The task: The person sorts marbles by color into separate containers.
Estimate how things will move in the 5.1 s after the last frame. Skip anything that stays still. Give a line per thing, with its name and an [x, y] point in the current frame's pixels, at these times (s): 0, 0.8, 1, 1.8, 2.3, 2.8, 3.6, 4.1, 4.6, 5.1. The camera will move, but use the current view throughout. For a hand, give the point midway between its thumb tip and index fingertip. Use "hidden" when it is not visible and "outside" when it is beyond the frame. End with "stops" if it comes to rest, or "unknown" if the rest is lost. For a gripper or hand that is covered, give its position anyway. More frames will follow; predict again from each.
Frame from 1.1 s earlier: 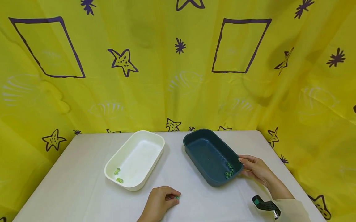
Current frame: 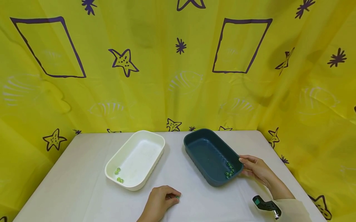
green glass marble: [179, 197] [177, 195] [177, 194] [177, 188] [180, 181] [186, 174] [192, 167] [198, 163] [203, 162] [210, 173]
left hand: [183, 200] [182, 199] [182, 198] [183, 189] [185, 183] [190, 176] [197, 169] [202, 164] [208, 163] [209, 163]

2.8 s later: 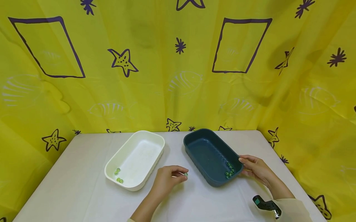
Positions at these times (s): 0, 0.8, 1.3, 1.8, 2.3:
green glass marble: [186, 175] [192, 167] [198, 163] [203, 162] [210, 173]
left hand: [190, 176] [197, 169] [202, 164] [208, 163] [209, 163]

